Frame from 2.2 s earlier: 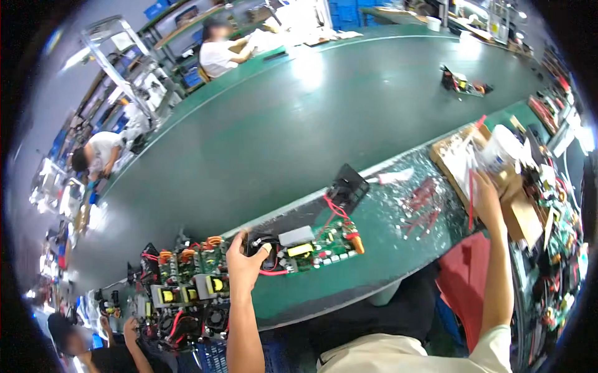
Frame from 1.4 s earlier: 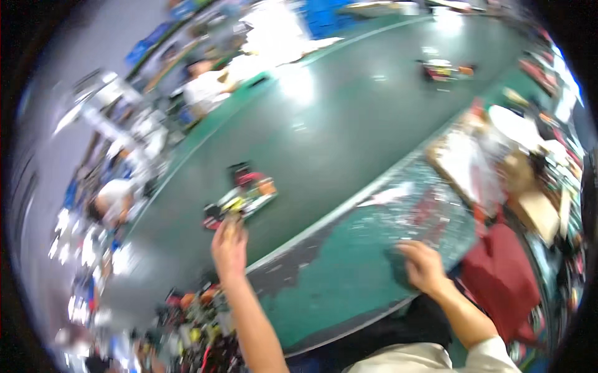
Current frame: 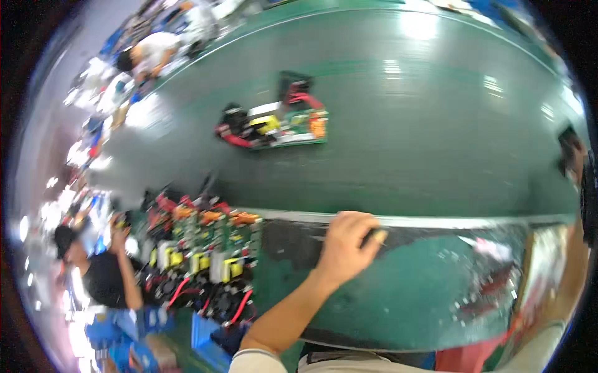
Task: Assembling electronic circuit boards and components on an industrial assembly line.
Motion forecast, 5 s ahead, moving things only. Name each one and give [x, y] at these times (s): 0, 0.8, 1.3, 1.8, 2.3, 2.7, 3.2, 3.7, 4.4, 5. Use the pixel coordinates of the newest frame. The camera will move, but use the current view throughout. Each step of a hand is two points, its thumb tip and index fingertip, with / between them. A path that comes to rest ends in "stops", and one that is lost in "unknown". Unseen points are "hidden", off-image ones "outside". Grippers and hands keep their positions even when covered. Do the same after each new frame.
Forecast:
green circuit board with wired black end panels: [570, 154] [381, 311] [361, 334] [366, 302] [372, 265] [373, 264] [382, 260] [375, 277] [381, 289] [381, 289]
left hand: [381, 235]/[377, 225] [210, 258]/[234, 228] [361, 308]/[363, 291] [350, 280]/[328, 246] [380, 273]/[363, 224] [374, 281]/[371, 237] [341, 271]/[388, 223] [370, 257]/[431, 234] [243, 101]/[252, 96] [336, 272]/[351, 253]
right hand: [571, 147]/[574, 143] [354, 327]/[355, 316] [364, 359]/[373, 329] [365, 352]/[369, 322] [389, 209]/[400, 183] [303, 183]/[292, 154] [494, 239]/[512, 212] [427, 359]/[444, 350] [279, 349]/[258, 343] [390, 321]/[387, 299]

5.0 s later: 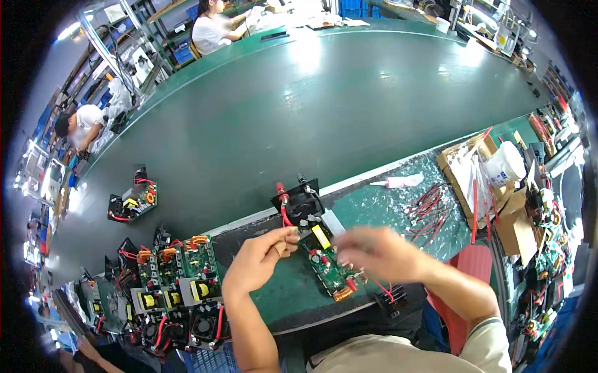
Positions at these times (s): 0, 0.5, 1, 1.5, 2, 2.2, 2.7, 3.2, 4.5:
left hand: [287, 246]/[294, 229] [291, 210]/[295, 199] [259, 170]/[265, 169] [259, 178]/[267, 174] [261, 191]/[274, 181] [270, 192]/[283, 180] [286, 193]/[298, 183] [301, 213]/[323, 208] [314, 226]/[313, 214]
right hand: [344, 259]/[335, 247] [307, 224]/[304, 222] [280, 357]/[275, 368] [284, 313]/[258, 313] [275, 245]/[259, 248] [283, 238]/[267, 242] [286, 232]/[275, 231] [301, 243]/[300, 228] [335, 222]/[332, 212]

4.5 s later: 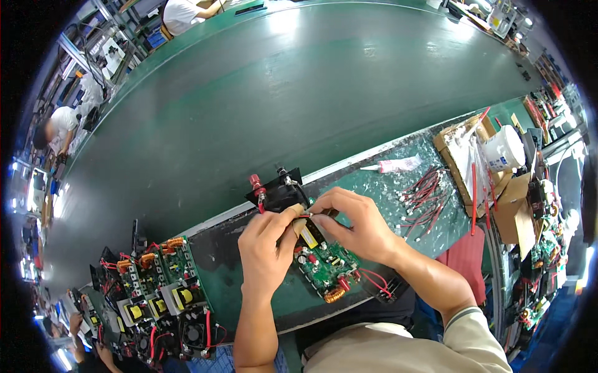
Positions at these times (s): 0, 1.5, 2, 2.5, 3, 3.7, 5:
left hand: [297, 224]/[294, 211] [295, 205]/[291, 199] [233, 190]/[233, 178] [251, 193]/[251, 180] [292, 197]/[268, 166] [319, 234]/[298, 195] [314, 232]/[299, 191]
right hand: [320, 218]/[316, 208] [304, 201]/[298, 194] [312, 185]/[307, 184] [306, 189]/[304, 195] [312, 196]/[308, 194] [312, 210]/[311, 206] [306, 205]/[306, 200]

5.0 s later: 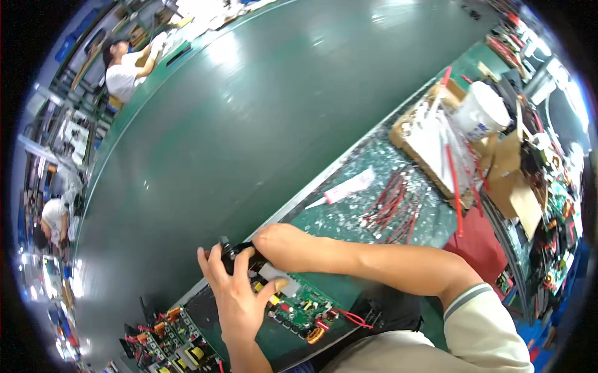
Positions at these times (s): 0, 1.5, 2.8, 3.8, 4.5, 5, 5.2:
green circuit board with wired black end panels: [288, 297] [302, 314] [276, 294] [278, 296] [276, 299] [275, 289] [272, 294]
white and pink glue tube: [346, 188] [295, 241] [298, 244] [298, 245] [331, 201] [347, 182] [347, 182]
left hand: [279, 284]/[250, 253] [284, 255]/[224, 224] [291, 283]/[241, 256] [293, 284]/[242, 257] [283, 283]/[235, 256] [218, 252]/[203, 234] [209, 275]/[200, 263]
right hand: [269, 255]/[268, 248] [322, 213]/[300, 228] [298, 242]/[286, 241] [299, 240]/[289, 240] [329, 191]/[327, 181] [359, 313]/[362, 292] [352, 310]/[358, 304]

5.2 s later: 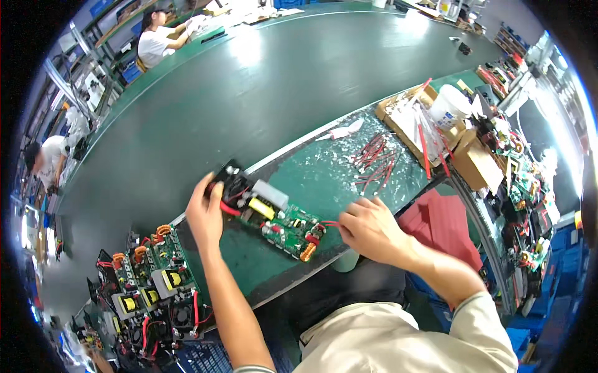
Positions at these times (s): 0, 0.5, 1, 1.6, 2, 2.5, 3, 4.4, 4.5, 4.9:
green circuit board with wired black end panels: [269, 213] [249, 241] [249, 241] [249, 241] [249, 241] [254, 242] [256, 243] [257, 239] [256, 239] [263, 239]
thin red and black connector wire: hidden hidden [370, 183] [332, 198] [334, 197] [286, 214] [280, 219] [272, 211] [267, 212] [278, 210]
left hand: [217, 187]/[210, 179] [253, 306]/[230, 293] [350, 337]/[358, 316] [311, 214]/[300, 196] [296, 226]/[286, 208] [281, 275]/[265, 246] [283, 272]/[266, 244] [276, 252]/[260, 235] [265, 236]/[254, 217] [266, 216]/[264, 205]
right hand: [340, 233]/[346, 227] [360, 159]/[352, 147] [371, 181]/[366, 176] [337, 210]/[336, 205] [319, 208]/[314, 208] [271, 228]/[269, 222] [269, 229]/[266, 225] [265, 220]/[266, 218] [270, 213]/[272, 210] [294, 207]/[294, 210]

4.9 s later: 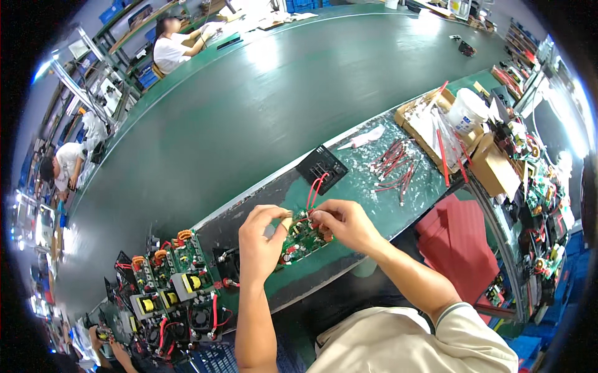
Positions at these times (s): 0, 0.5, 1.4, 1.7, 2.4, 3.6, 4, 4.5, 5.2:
thin red and black connector wire: [299, 217] [289, 200] [302, 208] [301, 209] [306, 211] [304, 211] [306, 208] [310, 218] [299, 201]
left hand: [288, 222]/[285, 212] [297, 204]/[296, 194] [304, 211]/[306, 201] [303, 211]/[304, 202] [306, 214]/[309, 205] [300, 216]/[301, 212] [299, 215]/[301, 207] [305, 225]/[310, 213] [294, 206]/[295, 197]
right hand: [315, 214]/[314, 217] [317, 149]/[326, 149] [364, 231]/[374, 203] [359, 217]/[364, 202] [345, 206]/[348, 194] [321, 220]/[320, 198] [326, 200]/[336, 194] [314, 217]/[315, 226] [313, 202]/[312, 194]

